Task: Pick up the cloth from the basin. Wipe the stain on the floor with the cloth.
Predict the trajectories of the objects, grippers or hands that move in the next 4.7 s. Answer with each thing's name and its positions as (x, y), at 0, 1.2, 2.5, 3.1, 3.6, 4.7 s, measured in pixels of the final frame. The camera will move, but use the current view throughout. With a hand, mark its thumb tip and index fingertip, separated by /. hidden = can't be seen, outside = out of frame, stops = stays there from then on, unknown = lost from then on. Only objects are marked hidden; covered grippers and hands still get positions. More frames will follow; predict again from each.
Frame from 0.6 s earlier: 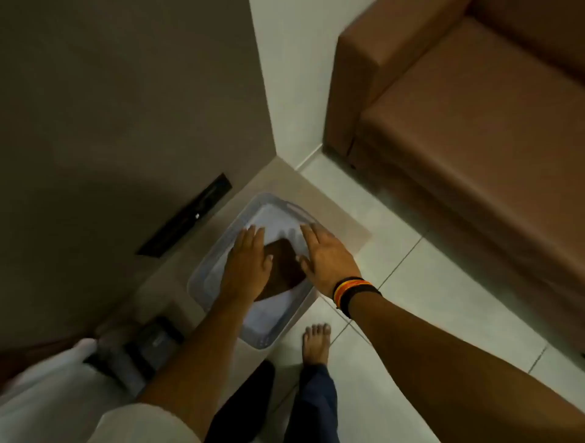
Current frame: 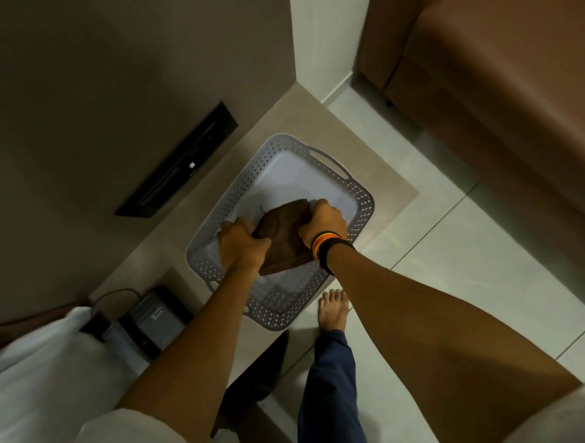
dark brown folded cloth: (284, 237) outside (467, 402) (495, 404) (512, 395) (471, 376)
left hand: (269, 241)/(256, 235) outside/(561, 440) (440, 363)/(486, 336) (442, 365)/(484, 335) (440, 363)/(485, 335) (441, 360)/(486, 336)
right hand: (309, 227)/(313, 212) outside (453, 392)/(467, 384) (488, 388)/(504, 389) (507, 379)/(524, 381) (459, 365)/(476, 359)

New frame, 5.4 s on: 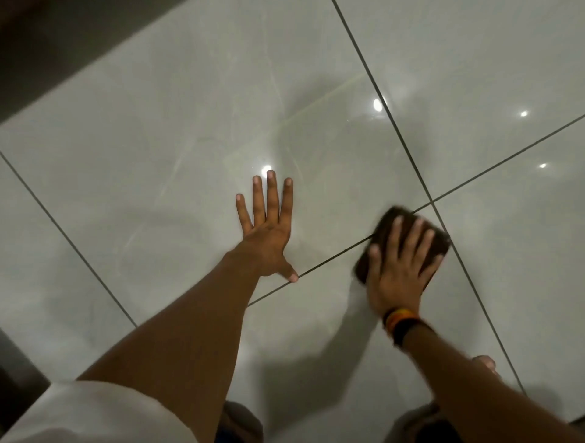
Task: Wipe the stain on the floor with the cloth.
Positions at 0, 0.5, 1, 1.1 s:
dark brown folded cloth: (401, 249) (386, 232) (347, 268) (354, 304)
left hand: (301, 282)/(280, 181) (300, 281)/(281, 180) (297, 273)/(279, 186) (287, 280)/(275, 205)
right hand: (373, 249)/(393, 223) (363, 248)/(359, 213) (338, 294)/(311, 256) (354, 324)/(315, 290)

